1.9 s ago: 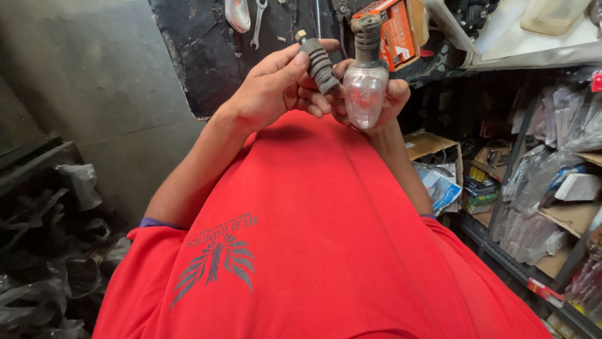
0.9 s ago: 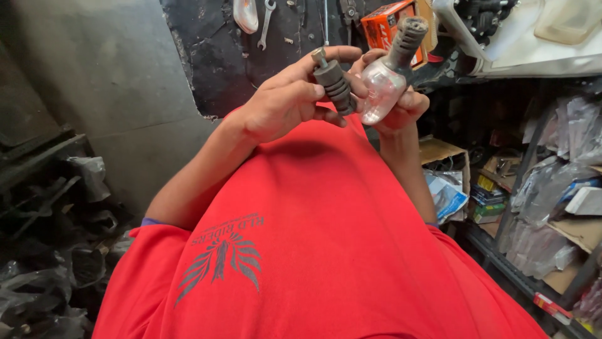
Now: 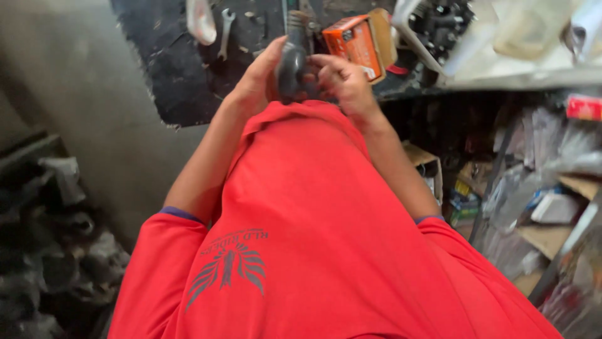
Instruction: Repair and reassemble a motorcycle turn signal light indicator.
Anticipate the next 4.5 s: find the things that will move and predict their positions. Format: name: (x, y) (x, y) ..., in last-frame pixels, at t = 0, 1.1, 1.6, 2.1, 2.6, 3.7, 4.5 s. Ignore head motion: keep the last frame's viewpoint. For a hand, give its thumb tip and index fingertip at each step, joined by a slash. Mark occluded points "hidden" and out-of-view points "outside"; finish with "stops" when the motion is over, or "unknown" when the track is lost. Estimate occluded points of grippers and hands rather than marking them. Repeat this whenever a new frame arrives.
turn signal light with clear lens and black housing: (293, 62) (267, 83) outside outside outside (285, 10) (274, 72)
ribbed black rubber stalk with bolt: (310, 75) (278, 62) hidden hidden hidden hidden hidden
white cloth rag: hidden hidden hidden outside outside outside (287, 20)
left hand: (276, 43)/(298, 40) (267, 69)/(265, 69) outside outside outside (265, 8)/outside (283, 105)/(305, 76)

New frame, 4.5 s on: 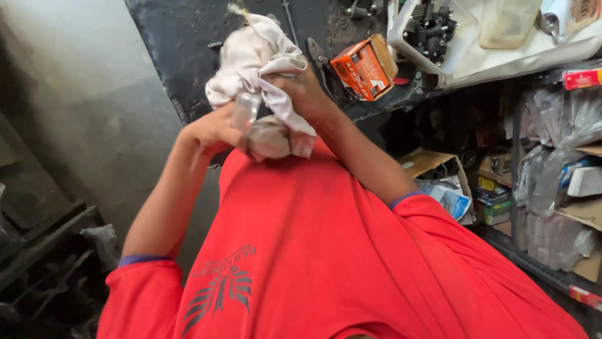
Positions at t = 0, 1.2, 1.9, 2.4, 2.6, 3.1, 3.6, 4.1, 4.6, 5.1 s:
turn signal light with clear lens and black housing: (256, 124) hidden (255, 114) (264, 100) (267, 94) (275, 81) (270, 78) (287, 83) (251, 98) (222, 111)
white cloth rag: (259, 80) (268, 53) (257, 83) (260, 68) (264, 61) (292, 77) (316, 90) outside outside hidden
left hand: (263, 152)/(283, 123) (276, 113)/(269, 111) (250, 72)/(242, 50) (268, 81)/(247, 61) (260, 74)/(242, 57) (293, 76)/(267, 48) (250, 69)/(270, 58) (250, 65)/(276, 47) (223, 90)/(250, 77) (192, 104)/(203, 88)
right hand: (268, 80)/(264, 76) (258, 85)/(260, 52) (258, 87)/(242, 79) (287, 65)/(262, 69) (282, 84)/(278, 52) (283, 50)/(270, 57) (299, 95)/(300, 97) (487, 16)/outside (286, 99)/(291, 89) (295, 86)/(296, 56)

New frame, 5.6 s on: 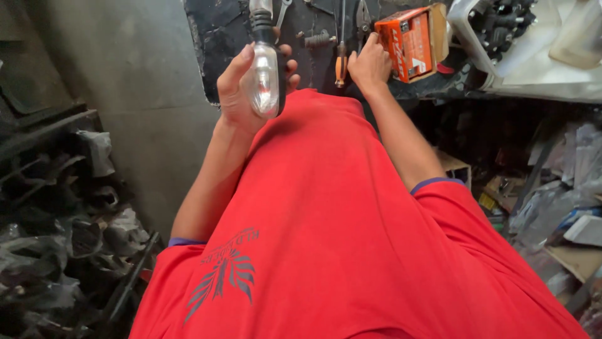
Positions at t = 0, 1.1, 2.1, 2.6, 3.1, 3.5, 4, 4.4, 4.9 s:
turn signal light with clear lens and black housing: (265, 72) (259, 54) (255, 51) (295, 51) (314, 74) (321, 80) (312, 86) (309, 85) (308, 83)
orange screwdriver handle: (340, 68) (374, 81) (462, 130) (340, 84) hidden hidden hidden hidden hidden
long metal screwdriver shaft: (342, 21) (363, 36) (372, 59) (338, 28) (295, 33) stops
left hand: (244, 47)/(274, 31) (236, 26)/(277, 35) (234, 28)/(256, 17) (307, 95)/(292, 17) (317, 112)/(319, 40) (317, 117)/(317, 42) (324, 101)/(317, 64) (310, 86)/(305, 67) (303, 51)/(298, 57)
right hand: (353, 55)/(373, 38) (372, 73)/(369, 78) (448, 129)/(447, 121) (347, 68)/(357, 64) (327, 46)/(322, 46) (335, 39)/(321, 48) (338, 93)/(334, 66) (313, 100)/(317, 62) (323, 64)/(312, 48)

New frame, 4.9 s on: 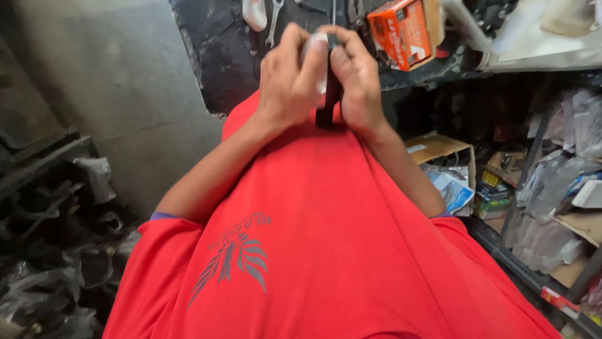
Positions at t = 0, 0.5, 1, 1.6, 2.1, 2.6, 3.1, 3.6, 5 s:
turn signal light with clear lens and black housing: (325, 72) (309, 60) (302, 55) (297, 49) (307, 64) (298, 58) (293, 43) (287, 33) (298, 43)
left hand: (320, 38)/(311, 46) (287, 14)/(290, 41) (265, 13)/(283, 33) (251, 11)/(275, 30) (277, 25)/(298, 53) (300, 26)/(307, 9) (308, 20)/(306, 16) (311, 16)/(286, 33) (307, 10)/(306, 19)
right hand: (342, 49)/(325, 34) (317, 94)/(312, 57) (326, 107)/(324, 54) (325, 103)/(342, 66) (314, 104)/(340, 71) (305, 125)/(308, 115) (292, 101)/(303, 102) (277, 98)/(288, 93) (275, 80)/(275, 58)

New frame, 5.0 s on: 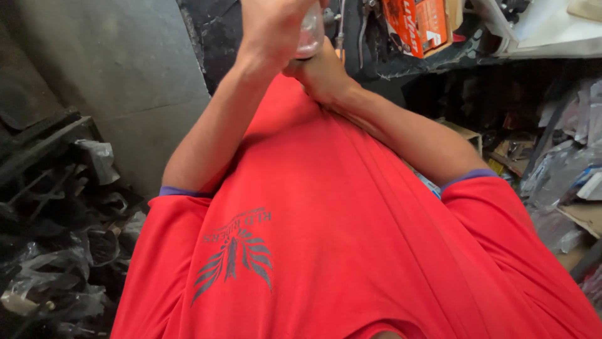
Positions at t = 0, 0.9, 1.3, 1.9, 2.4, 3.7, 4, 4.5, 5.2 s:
turn signal light with clear lens and black housing: (309, 30) (322, 24) (323, 31) (330, 51) (310, 42) outside outside outside (395, 24)
left hand: outside/(318, 4) outside outside (321, 18)/(329, 14) outside (422, 21)/outside (431, 24)/outside (434, 27)/outside (414, 62)/outside
right hand: (282, 69)/(283, 46) (338, 80)/(321, 85) (330, 79)/(331, 39) (316, 81)/(329, 40) (333, 81)/(333, 42) (427, 9)/(407, 10) (440, 8)/(419, 6) (442, 10)/(417, 7) (441, 25)/(398, 23)

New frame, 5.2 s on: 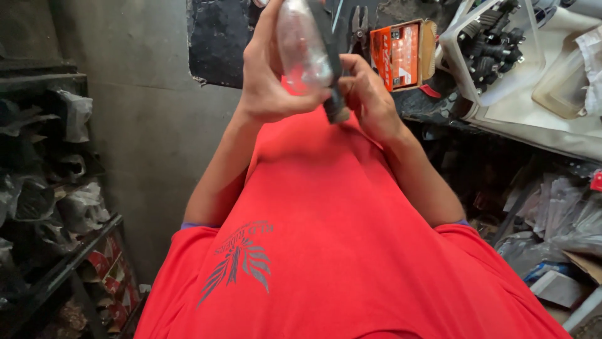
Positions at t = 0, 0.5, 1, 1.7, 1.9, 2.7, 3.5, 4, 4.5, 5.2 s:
turn signal light with clear lens and black housing: (309, 53) (241, 41) outside outside outside (106, 66) (150, 68) outside outside outside
orange screwdriver handle: hidden (317, 75) (293, 80) (203, 25) (256, 55) outside (182, 14) (257, 68) (229, 71) (221, 56)
long metal screwdriver shaft: (337, 15) (330, 19) outside outside outside outside outside outside outside outside
left hand: (326, 92)/(288, 2) (250, 69)/(239, 10) (207, 5)/(233, 2) outside outside (75, 85)/(106, 58) (122, 87)/(141, 63) outside outside outside
right hand: (359, 70)/(333, 62) (314, 57)/(332, 59) (290, 69)/(292, 51) (200, 32)/(206, 2) (247, 57)/(251, 36) outside (178, 26)/(157, 4) (256, 51)/(259, 71) (221, 53)/(228, 65) (211, 40)/(208, 32)

